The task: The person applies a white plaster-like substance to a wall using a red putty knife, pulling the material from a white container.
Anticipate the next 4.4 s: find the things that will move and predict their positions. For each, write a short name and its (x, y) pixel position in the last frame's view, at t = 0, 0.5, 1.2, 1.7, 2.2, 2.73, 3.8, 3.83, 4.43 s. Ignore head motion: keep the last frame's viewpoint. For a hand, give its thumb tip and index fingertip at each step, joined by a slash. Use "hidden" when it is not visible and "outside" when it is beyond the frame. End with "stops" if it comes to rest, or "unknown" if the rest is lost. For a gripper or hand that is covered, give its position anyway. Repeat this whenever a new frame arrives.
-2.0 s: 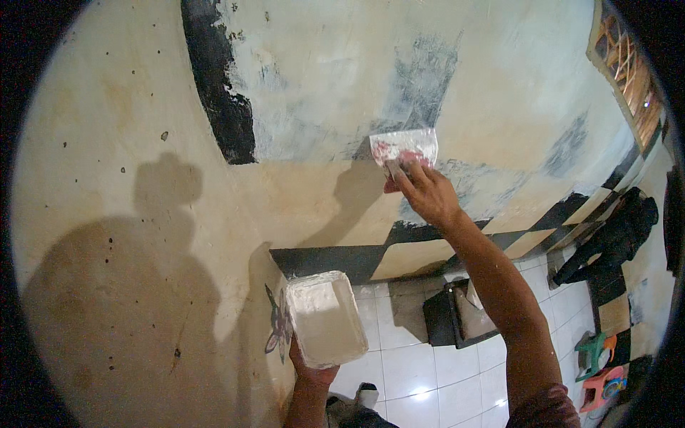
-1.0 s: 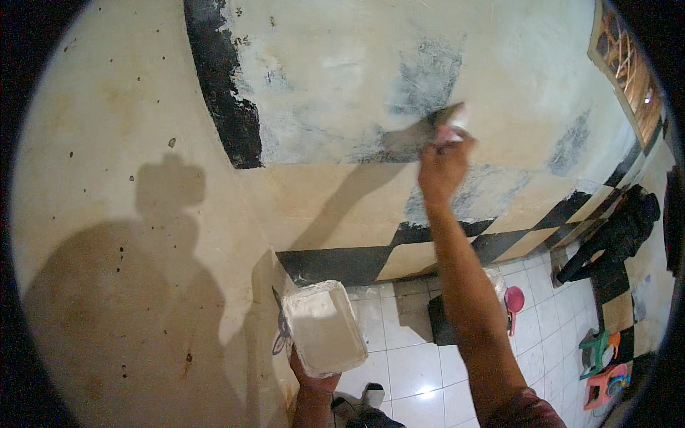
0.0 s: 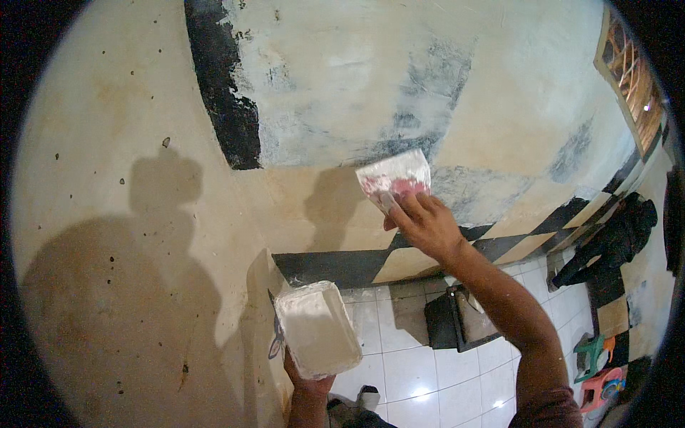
red putty knife: (395, 180) (268, 115) (432, 131) (428, 186) (338, 107) (418, 148) (268, 101) (265, 98) (448, 133)
left hand: (289, 338)/(305, 318) (289, 339)/(305, 318) (291, 340)/(309, 318) (294, 341)/(313, 317) (280, 354)/(297, 332) (284, 351)/(301, 330) stops
right hand: (396, 218)/(389, 197) (303, 152)/(283, 139) (437, 175)/(427, 161) (429, 215)/(429, 194) (327, 142)/(334, 122) (414, 174)/(406, 161) (289, 108)/(299, 104) (285, 105)/(296, 103) (466, 151)/(467, 138)

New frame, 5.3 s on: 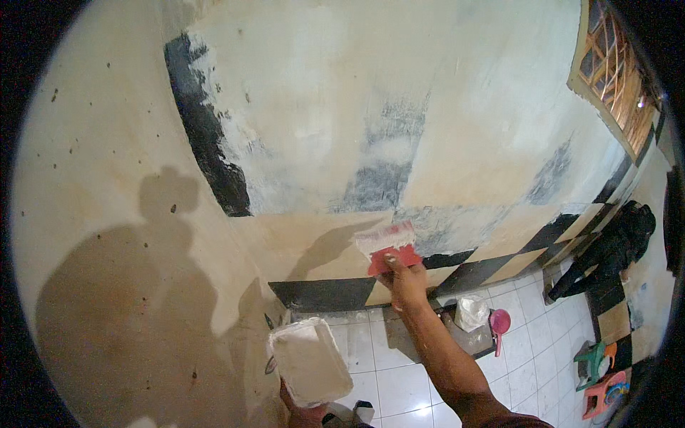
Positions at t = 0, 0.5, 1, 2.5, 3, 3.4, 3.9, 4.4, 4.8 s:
red putty knife: (389, 247) (418, 106) (421, 149) (481, 155) (391, 216) (335, 187) (377, 214) (443, 230) (288, 226)
white rectangular plaster container: (310, 362) (312, 369) hidden hidden (281, 369) (283, 367) (286, 365) hidden hidden
right hand: (390, 252)/(390, 247) (415, 102)/(409, 104) (425, 144)/(423, 147) (458, 161)/(460, 167) (372, 224)/(376, 217) (315, 206)/(321, 200) (366, 242)/(368, 236) (430, 244)/(433, 249) (284, 254)/(285, 243)

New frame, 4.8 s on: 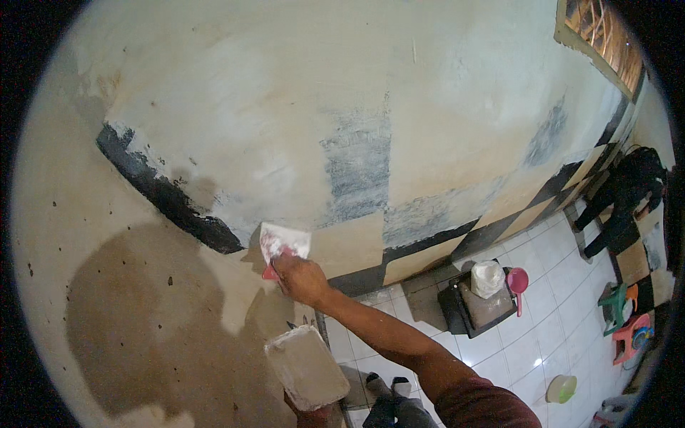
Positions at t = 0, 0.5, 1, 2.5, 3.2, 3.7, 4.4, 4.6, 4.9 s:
red putty knife: (284, 245) (365, 220) (437, 202) (437, 188) (376, 187) (345, 178) (457, 148) (357, 197) (197, 190)
white rectangular plaster container: hidden hidden hidden hidden (316, 381) (310, 376) (298, 376) stops
right hand: (287, 273)/(285, 263) (366, 246)/(359, 235) (412, 219)/(416, 217) (439, 212)/(425, 200) (375, 207)/(353, 195) (375, 222)/(334, 220) (474, 177)/(448, 167) (382, 219)/(340, 213) (239, 229)/(224, 211)

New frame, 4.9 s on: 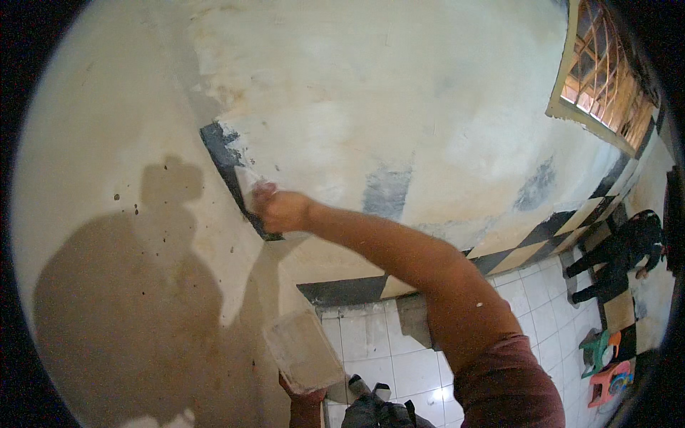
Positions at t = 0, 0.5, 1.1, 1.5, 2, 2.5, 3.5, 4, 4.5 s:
red putty knife: (253, 189) (415, 180) (488, 149) (286, 163) (500, 139) (412, 172) (379, 125) (395, 189) (384, 244)
white rectangular plaster container: (304, 351) (310, 344) (319, 342) (309, 344) (326, 335) (325, 338) (310, 334) stops
left hand: (279, 361)/(295, 340) (288, 354)/(304, 336) (290, 353)/(306, 333) (285, 355)/(299, 333) (295, 347)/(313, 328) (298, 346)/(318, 330) (286, 343)/(301, 323) (284, 340)/(297, 327) (287, 345)/(303, 330)
right hand: (282, 225)/(271, 209) (432, 208)/(410, 194) (489, 167)/(474, 156) (321, 186)/(296, 175) (496, 164)/(480, 152) (423, 204)/(416, 190) (377, 156)/(372, 137) (404, 219)/(395, 206) (384, 264)/(375, 245)

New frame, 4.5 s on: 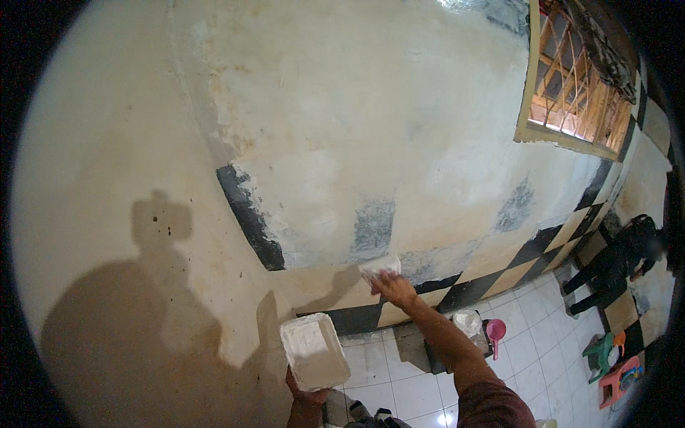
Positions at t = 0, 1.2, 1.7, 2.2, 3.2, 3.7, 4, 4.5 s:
red putty knife: (380, 271) (245, 162) (461, 189) (358, 322) (372, 313) (391, 310) (393, 313) (394, 298)
white rectangular plaster container: (314, 352) (301, 349) (318, 338) (339, 330) (349, 326) (356, 318) (360, 317) (353, 312)
left hand: (291, 361)/(306, 347) (277, 357)/(289, 338) (292, 351)/(309, 332) (310, 343)/(337, 324) (325, 332)/(349, 316) (324, 326)/(351, 309) (330, 325)/(361, 306) (327, 317)/(357, 304)
right hand: (380, 289)/(371, 272) (272, 179)/(271, 171) (476, 220)/(468, 201) (371, 333)/(373, 325) (381, 308)/(379, 310) (402, 304)/(398, 314) (404, 308)/(399, 310) (413, 290)/(403, 292)

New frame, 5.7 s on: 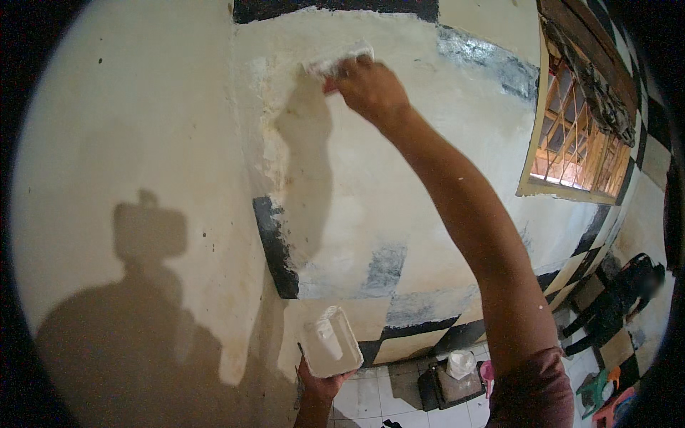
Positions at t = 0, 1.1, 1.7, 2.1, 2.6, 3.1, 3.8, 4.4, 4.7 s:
red putty knife: (339, 66) (352, 122) (345, 178) (306, 130) (292, 131) (459, 119) (461, 95) (375, 124) (379, 74)
white rectangular plaster container: (330, 341) (321, 348) (319, 350) (322, 352) (314, 354) (322, 343) (313, 337) (310, 336) (316, 333)
left hand: (306, 349)/(328, 337) (298, 358)/(320, 341) (289, 361)/(314, 343) (293, 364)/(316, 346) (291, 369)/(306, 345) (298, 357)/(322, 339) (287, 347)/(313, 330) (286, 344)/(310, 326) (290, 341)/(315, 325)
right hand: (344, 90)/(342, 80) (373, 136)/(363, 124) (351, 196)/(345, 183) (332, 150)/(321, 139) (313, 148)/(298, 135) (473, 147)/(458, 125) (469, 115)/(453, 97) (397, 142)/(381, 127) (396, 100)/(381, 86)

